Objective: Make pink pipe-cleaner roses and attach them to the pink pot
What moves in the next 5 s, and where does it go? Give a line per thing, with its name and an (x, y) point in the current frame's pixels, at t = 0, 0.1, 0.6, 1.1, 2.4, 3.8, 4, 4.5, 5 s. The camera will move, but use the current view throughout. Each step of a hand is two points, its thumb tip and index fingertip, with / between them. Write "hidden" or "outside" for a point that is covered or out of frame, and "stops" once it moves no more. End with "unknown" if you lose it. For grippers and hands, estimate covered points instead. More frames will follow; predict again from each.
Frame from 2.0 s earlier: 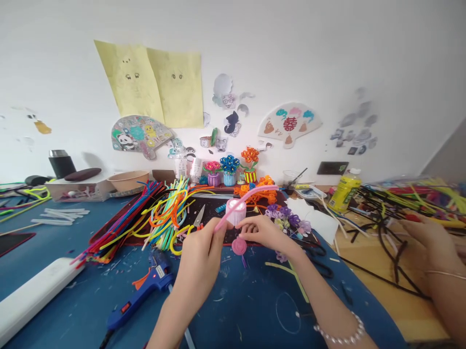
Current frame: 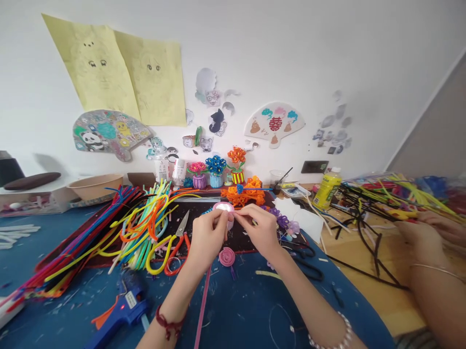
long pink pipe cleaner: (207, 283) (206, 285) (197, 309) (196, 322) (194, 318) (191, 317) (191, 319) stops
left hand: (230, 212)/(234, 226) (229, 212)/(233, 225) (217, 213)/(223, 222) (213, 218)/(221, 226) (217, 222)/(223, 233) (214, 222)/(221, 233) (215, 222)/(221, 233) (216, 222)/(221, 228) (217, 222)/(220, 218)
right hand: (236, 213)/(234, 219) (235, 213)/(233, 219) (230, 212)/(225, 215) (225, 217)/(221, 222) (227, 219)/(224, 225) (228, 219)/(226, 220) (225, 220)/(226, 219) (227, 217)/(227, 221) (224, 255)/(229, 253)

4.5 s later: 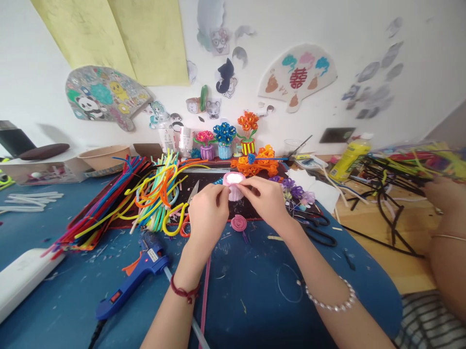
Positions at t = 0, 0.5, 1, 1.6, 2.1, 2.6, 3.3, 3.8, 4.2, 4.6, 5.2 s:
long pink pipe cleaner: (208, 273) (205, 274) (209, 271) (210, 272) (212, 271) (212, 270) (212, 268) (245, 269) (241, 284) (233, 288) (227, 287)
pink pipe-cleaner spiral: (239, 223) (235, 220) (237, 193) (238, 193) (238, 193) (237, 192) (241, 190) (238, 189) (224, 198) (222, 204) (223, 205)
left hand: (226, 190)/(230, 196) (226, 190)/(230, 186) (224, 189)/(231, 186) (229, 190)/(234, 186) (230, 189)/(234, 186) (229, 188)/(233, 186) (237, 189)/(235, 192) (236, 190)/(231, 193) (221, 194)/(217, 200) (221, 199)/(218, 204) (217, 202)/(218, 202)
right hand: (238, 186)/(237, 189) (233, 221)/(239, 219) (236, 191)/(237, 191) (236, 188)/(237, 188) (236, 186)/(237, 189) (237, 185)/(237, 189) (242, 183)/(242, 184) (238, 183)/(238, 184) (222, 190)/(225, 194) (220, 196)/(222, 199) (220, 201)/(220, 200)

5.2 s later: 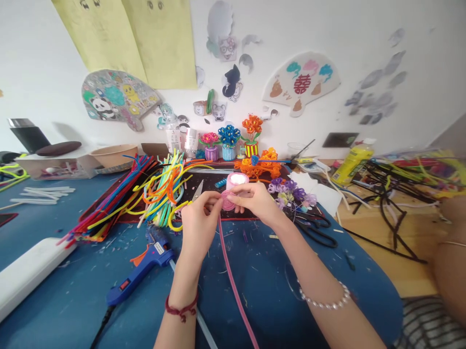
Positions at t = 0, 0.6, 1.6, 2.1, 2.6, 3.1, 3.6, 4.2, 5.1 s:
blue hot glue gun: (147, 264) (150, 261) (115, 258) (177, 214) stops
left hand: (222, 199)/(222, 199) (156, 266)/(139, 250) (115, 277)/(128, 268) (175, 221)/(178, 242) (179, 221)/(177, 243) (182, 220)/(179, 242) (182, 219)/(179, 238) (182, 219)/(178, 242) (182, 220)/(177, 241)

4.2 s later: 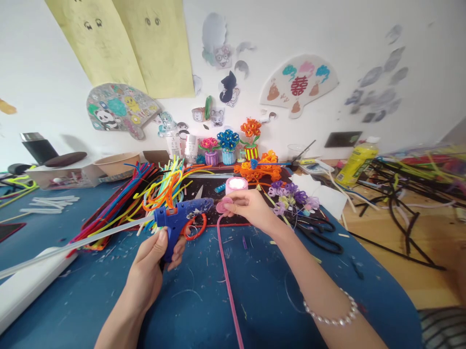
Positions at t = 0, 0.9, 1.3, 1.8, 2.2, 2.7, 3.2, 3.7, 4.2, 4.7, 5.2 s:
long pink pipe cleaner: (227, 278) (227, 278) (227, 278) (227, 278) (227, 278) (227, 278) (227, 278) (229, 276) (222, 246) (212, 246) (213, 246)
pink pipe-cleaner spiral: (223, 207) (226, 203) (227, 203) (228, 200) (229, 199) (232, 194) (234, 196) (242, 188) stops
blue hot glue gun: (175, 221) (174, 221) (174, 221) (174, 221) (175, 220) (152, 252) (127, 271) stops
left hand: (177, 228)/(173, 251) (176, 229)/(173, 250) (176, 229)/(174, 248) (176, 228)/(174, 248) (176, 229)/(173, 250) (149, 264)/(145, 252) (131, 283)/(104, 281) (221, 211)/(226, 217) (230, 178)/(231, 178) (230, 180)/(232, 180) (231, 180)/(236, 179)
right hand: (221, 205)/(220, 205) (224, 203)/(221, 202) (224, 201)/(222, 202) (225, 199)/(223, 201) (226, 198)/(224, 201) (230, 192)/(228, 195) (231, 195)/(229, 196) (240, 186)/(238, 191) (240, 183)/(241, 188) (242, 180)/(240, 183) (243, 180)/(240, 183)

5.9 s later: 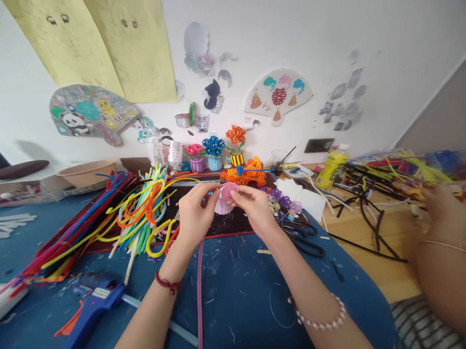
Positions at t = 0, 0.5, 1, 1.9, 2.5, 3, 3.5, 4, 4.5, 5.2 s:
right hand: (228, 191)/(227, 192) (229, 192)/(230, 195) (227, 191)/(229, 192) (229, 192)/(232, 185) (229, 193)/(238, 170) (228, 191)/(229, 188) (228, 191)/(228, 190) (228, 193)/(230, 184) stops

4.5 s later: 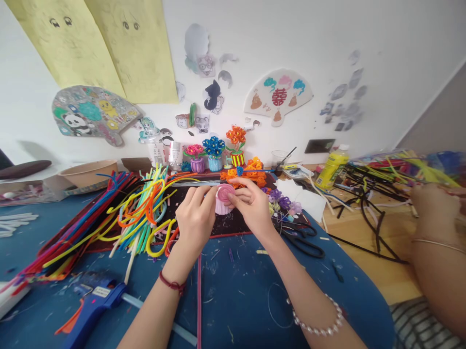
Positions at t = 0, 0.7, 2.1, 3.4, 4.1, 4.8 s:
long pink pipe cleaner: (199, 269) (201, 269) (204, 266) (204, 261) (203, 261) (208, 261)
left hand: (213, 194)/(221, 189) (218, 194)/(221, 189) (222, 193)/(221, 193) (219, 196)/(223, 193) (216, 199)/(227, 194) (224, 191)/(224, 195)

